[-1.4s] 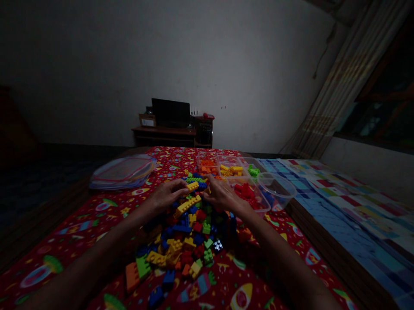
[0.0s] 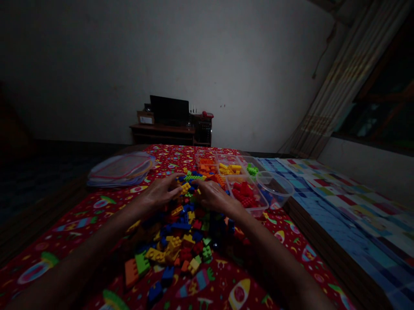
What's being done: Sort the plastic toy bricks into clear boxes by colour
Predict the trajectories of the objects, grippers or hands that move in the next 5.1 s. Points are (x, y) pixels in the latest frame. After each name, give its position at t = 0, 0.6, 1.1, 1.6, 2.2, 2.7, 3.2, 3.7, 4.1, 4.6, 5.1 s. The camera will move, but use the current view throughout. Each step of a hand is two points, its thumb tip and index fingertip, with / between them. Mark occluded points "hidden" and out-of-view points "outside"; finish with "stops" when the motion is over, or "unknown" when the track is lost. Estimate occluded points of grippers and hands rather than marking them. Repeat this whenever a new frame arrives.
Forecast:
long yellow brick: (185, 188) (204, 175) hidden hidden hidden hidden hidden hidden hidden hidden hidden
long blue brick: (196, 183) (196, 183) (196, 183) hidden hidden (186, 178) (269, 170) hidden hidden hidden hidden
left hand: (183, 188)/(186, 175) (182, 182)/(184, 181) (172, 183)/(174, 182) unknown
right hand: (199, 196)/(191, 187) (208, 181)/(212, 186) (229, 162)/(231, 163) (192, 186)/(188, 181) (206, 186)/(199, 185) (193, 195)/(182, 186) (273, 171)/(270, 167) (232, 180)/(228, 182) (215, 185)/(212, 184) (206, 184)/(210, 186) (197, 188)/(197, 185)

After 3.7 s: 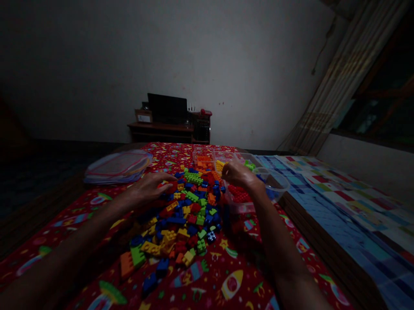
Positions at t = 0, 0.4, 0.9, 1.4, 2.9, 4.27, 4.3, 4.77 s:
left hand: (175, 185)/(177, 184) (176, 188)/(180, 186) (167, 192)/(175, 189) unknown
right hand: (227, 176)/(223, 178) (210, 181)/(207, 180) (201, 180)/(205, 182) (192, 183)/(192, 181) (187, 190)/(184, 185) (219, 172)/(216, 174) (216, 175)/(213, 175) (194, 194)/(192, 189)

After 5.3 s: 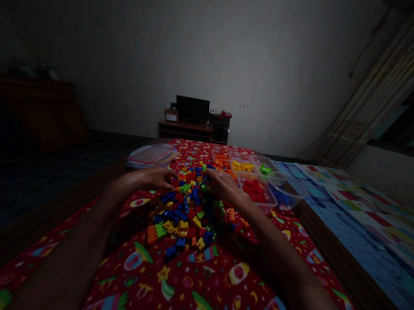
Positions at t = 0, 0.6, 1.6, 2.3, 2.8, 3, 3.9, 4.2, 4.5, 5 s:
long green brick: (212, 172) (212, 172) (212, 172) (210, 172) (211, 168) (209, 170) (239, 159) (267, 155) hidden hidden
left hand: (176, 186)/(176, 179) (194, 172)/(194, 166) (193, 175)/(193, 174) (203, 187)/(208, 186) (201, 180)/(204, 175) (200, 176)/(201, 167) (203, 177)/(205, 170) (204, 177)/(205, 172) (205, 177)/(205, 171) (205, 174)/(206, 170)
right hand: (207, 182)/(204, 181) (202, 181)/(199, 169) unknown

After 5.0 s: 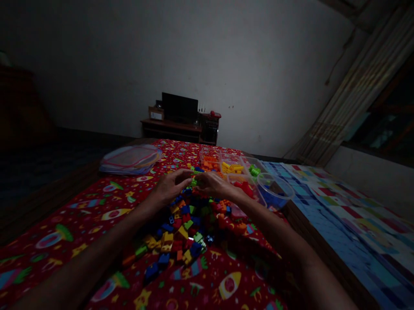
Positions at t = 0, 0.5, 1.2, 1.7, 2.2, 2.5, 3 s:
narrow green brick: (197, 173) (197, 173) (197, 173) (241, 165) hidden hidden hidden
left hand: (193, 179)/(193, 174) (176, 188)/(175, 187) (185, 188)/(187, 180) (190, 194)/(192, 191) (188, 186)/(188, 190) (172, 174)/(173, 175) (160, 179)/(163, 179)
right hand: (198, 187)/(196, 185) (219, 194)/(214, 189) (212, 183)/(211, 181) (242, 166)/(241, 165) (254, 157)/(252, 155) (216, 171)/(213, 173) (193, 178)/(192, 176)

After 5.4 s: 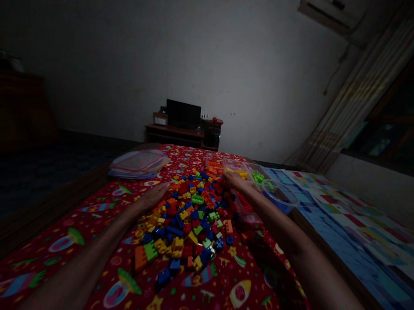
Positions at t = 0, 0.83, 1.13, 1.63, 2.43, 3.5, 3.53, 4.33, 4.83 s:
left hand: (172, 183)/(173, 184) (162, 179)/(170, 184) (162, 180)/(171, 184) stops

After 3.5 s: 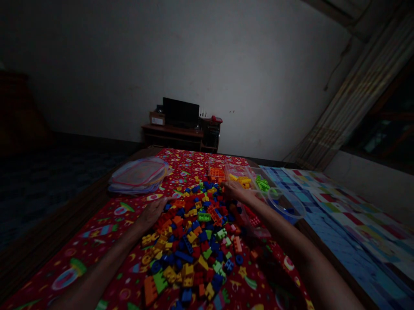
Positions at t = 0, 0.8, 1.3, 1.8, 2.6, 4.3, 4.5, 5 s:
left hand: (169, 198)/(176, 200) (170, 198)/(176, 201) (170, 198)/(176, 201) (170, 198)/(175, 202) (182, 207)/(184, 199) (209, 181)/(207, 184) (208, 198)/(209, 192) (206, 199)/(203, 198)
right hand: (227, 191)/(222, 189) (233, 197)/(234, 199) (229, 208)/(226, 204) (217, 222)/(212, 211) (219, 208)/(216, 198) (235, 195)/(230, 192) (234, 195)/(229, 193) (233, 197)/(229, 199)

